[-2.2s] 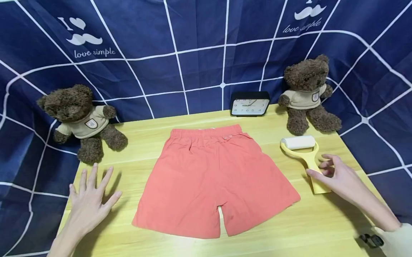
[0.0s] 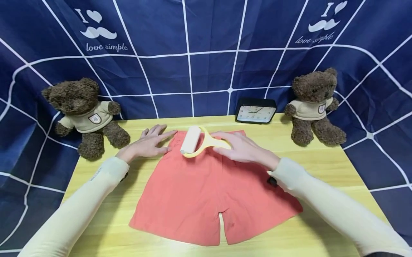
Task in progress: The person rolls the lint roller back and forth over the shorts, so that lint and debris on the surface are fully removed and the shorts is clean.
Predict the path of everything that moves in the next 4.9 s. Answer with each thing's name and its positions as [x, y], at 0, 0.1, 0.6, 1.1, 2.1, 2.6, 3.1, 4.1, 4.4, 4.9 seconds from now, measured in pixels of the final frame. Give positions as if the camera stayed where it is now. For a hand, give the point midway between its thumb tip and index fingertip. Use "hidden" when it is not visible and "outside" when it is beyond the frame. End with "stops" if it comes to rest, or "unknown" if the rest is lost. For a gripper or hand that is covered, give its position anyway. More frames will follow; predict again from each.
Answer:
yellow lint roller: [208, 141] [202, 141] [191, 139] [192, 141] [202, 141] [214, 140] [232, 139] [268, 142] [281, 144] [306, 147]
left hand: [179, 139] [179, 140] [175, 147] stops
right hand: [217, 144] [212, 144] [200, 142] [199, 141] [213, 142] [226, 142] [245, 141] [283, 145] [297, 148] [322, 151]

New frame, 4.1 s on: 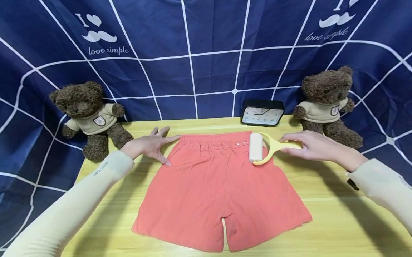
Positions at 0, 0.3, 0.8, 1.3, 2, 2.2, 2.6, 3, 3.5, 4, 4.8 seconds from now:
yellow lint roller: [274, 146] [289, 148] [316, 152] [277, 166] [179, 172] [173, 173] [172, 174] [174, 174] [178, 174] [192, 174] [213, 175]
left hand: [181, 150] [181, 151] [179, 150] [169, 167] [162, 178] [161, 178] [161, 176] [163, 175] stops
right hand: [290, 149] [306, 153] [334, 157] [291, 173] [190, 177] [185, 178] [185, 180] [186, 179] [189, 178] [203, 178] [225, 180]

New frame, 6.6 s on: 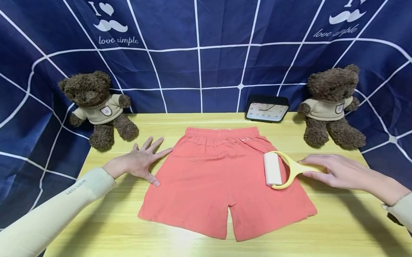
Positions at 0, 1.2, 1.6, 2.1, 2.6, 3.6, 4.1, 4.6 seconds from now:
yellow lint roller: [295, 168] [346, 178] [288, 184] [202, 193] [166, 198] [164, 201] [171, 203] [187, 206]
left hand: [171, 167] [165, 167] [153, 187] [155, 195] stops
right hand: [310, 173] [363, 183] [304, 194] [213, 201] [176, 205] [173, 205] [180, 208] [197, 210]

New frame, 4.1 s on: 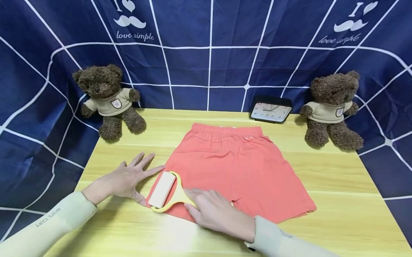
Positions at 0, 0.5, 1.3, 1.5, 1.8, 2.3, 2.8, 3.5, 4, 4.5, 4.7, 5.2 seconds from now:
yellow lint roller: [180, 194] [195, 197] [236, 205] [245, 206] [257, 208] [285, 204] [272, 202] [274, 201] [274, 202] [281, 202] stops
right hand: [188, 199] [205, 201] [246, 211] [255, 210] [269, 211] [300, 210] [285, 207] [289, 205] [287, 205] [294, 205] stops

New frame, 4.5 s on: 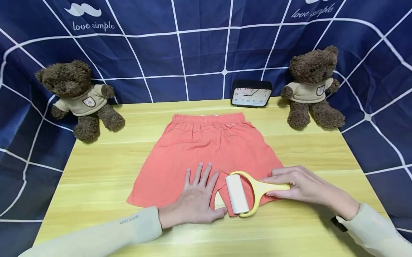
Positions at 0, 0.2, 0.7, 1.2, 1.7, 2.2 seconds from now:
yellow lint roller: [259, 188] [259, 190] [260, 190] [271, 188] [296, 185] hidden
right hand: [273, 191] [272, 192] [273, 192] [283, 190] [309, 188] unknown

